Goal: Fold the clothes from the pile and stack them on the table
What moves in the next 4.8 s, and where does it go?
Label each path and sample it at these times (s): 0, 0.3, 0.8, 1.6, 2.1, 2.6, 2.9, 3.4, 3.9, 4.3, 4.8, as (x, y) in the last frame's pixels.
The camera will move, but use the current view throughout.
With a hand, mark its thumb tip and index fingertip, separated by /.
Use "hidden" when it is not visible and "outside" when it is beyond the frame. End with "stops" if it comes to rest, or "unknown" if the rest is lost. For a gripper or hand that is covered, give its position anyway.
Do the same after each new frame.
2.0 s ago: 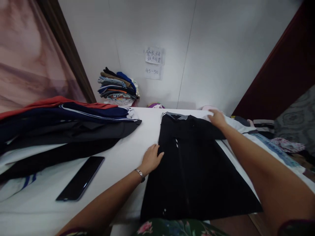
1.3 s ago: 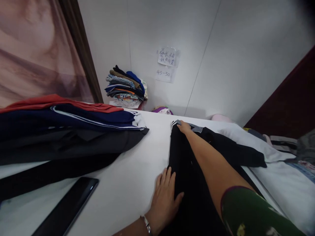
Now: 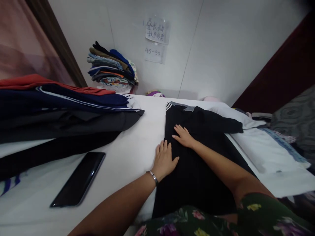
black zip jacket with white stripes: (197, 164) (199, 162) (199, 163) (200, 158) (197, 159) (200, 160) (197, 160) (195, 160) (192, 157) (189, 155) (207, 161)
left hand: (177, 157)/(170, 144) (174, 148)/(168, 140) (165, 148)/(163, 142) (165, 148)/(164, 142) (169, 153)/(167, 147) (170, 129)/(167, 132) (169, 129)/(167, 126) (175, 137)/(172, 131) stops
right hand: (172, 136)/(172, 128) (184, 157)/(182, 147) (184, 140)/(183, 139) (186, 131)/(187, 131) (187, 134)/(187, 132) (173, 150)/(174, 140) (173, 150)/(174, 140) (182, 142)/(178, 137) unknown

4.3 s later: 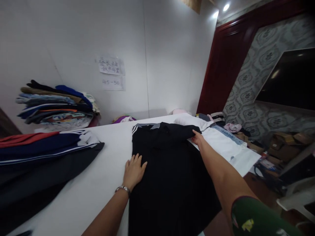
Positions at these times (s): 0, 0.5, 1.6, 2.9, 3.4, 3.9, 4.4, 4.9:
black zip jacket with white stripes: (167, 176) (174, 177) (173, 177) (170, 177) (170, 177) (170, 177) (170, 177) (168, 178)
left hand: (145, 162)/(141, 156) (146, 162)/(142, 156) (135, 144)/(138, 146) (148, 157)/(146, 150) (157, 176)/(152, 164) stops
right hand: (192, 129)/(191, 130) (184, 122)/(184, 115) (174, 206)/(148, 199) (154, 185)/(147, 176) (141, 151)/(142, 144) (144, 154)/(145, 147) (154, 156)/(153, 148) (180, 140)/(181, 134)

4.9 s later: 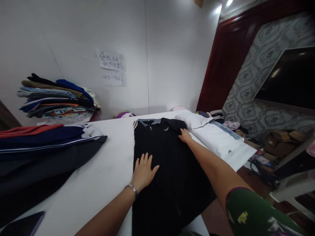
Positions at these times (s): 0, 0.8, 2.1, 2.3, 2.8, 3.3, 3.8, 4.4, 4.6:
black zip jacket with white stripes: (168, 170) (170, 168) (168, 166) (168, 165) (170, 168) (172, 171) (172, 171) (171, 164) (172, 162)
left hand: (158, 166)/(152, 156) (158, 165)/(152, 156) (161, 171)/(159, 171) (168, 201)/(163, 194) (172, 206)/(167, 209) (159, 172)/(156, 161) (150, 147)/(149, 144) (147, 132)/(141, 129) (148, 130)/(143, 127)
right hand: (180, 135)/(181, 129) (176, 151)/(175, 145) (171, 170)/(166, 165) (175, 173)/(169, 172) (175, 175)/(168, 177) (158, 153)/(155, 145) (153, 150)/(155, 144) stops

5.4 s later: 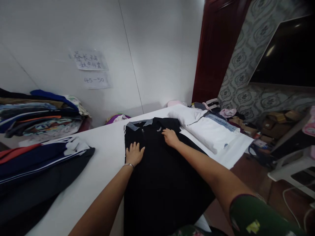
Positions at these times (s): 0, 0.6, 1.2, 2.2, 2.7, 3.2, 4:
black zip jacket with white stripes: (163, 172) (163, 169) (165, 170) (168, 171) (160, 176) (154, 177) (154, 180)
left hand: (143, 148)/(138, 143) (143, 148)/(138, 143) (144, 146)/(140, 142) (150, 83)/(155, 85) (113, 83)/(124, 84) (108, 112)/(115, 112) (149, 186)/(151, 185)
right hand: (164, 137)/(160, 135) (175, 123)/(173, 123) (170, 90)/(170, 87) (206, 161)/(203, 153) (181, 181)/(172, 173) (162, 196)/(154, 179) (171, 235)/(160, 225)

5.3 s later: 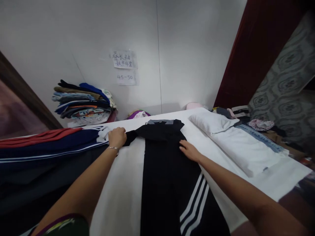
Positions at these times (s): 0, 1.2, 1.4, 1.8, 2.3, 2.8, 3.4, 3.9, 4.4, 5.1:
black zip jacket with white stripes: (170, 174) (169, 169) (170, 171) (172, 170) (168, 167) (172, 165) (174, 176) (175, 183) (176, 182) (175, 189)
left hand: (124, 133)/(126, 133) (182, 187)/(183, 180) (171, 164)/(169, 154) (187, 211)/(185, 203) unknown
right hand: (179, 147)/(178, 142) (178, 122)/(172, 125) (178, 124)/(173, 126) (175, 123)/(173, 123) (170, 123)/(169, 124) unknown

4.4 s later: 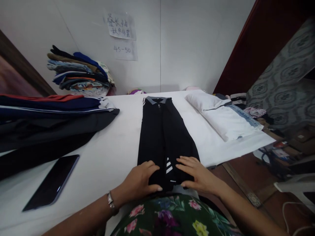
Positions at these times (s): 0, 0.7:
left hand: (158, 183)/(159, 171) (165, 185)/(163, 181)
right hand: (183, 182)/(176, 165) (174, 168)/(172, 171)

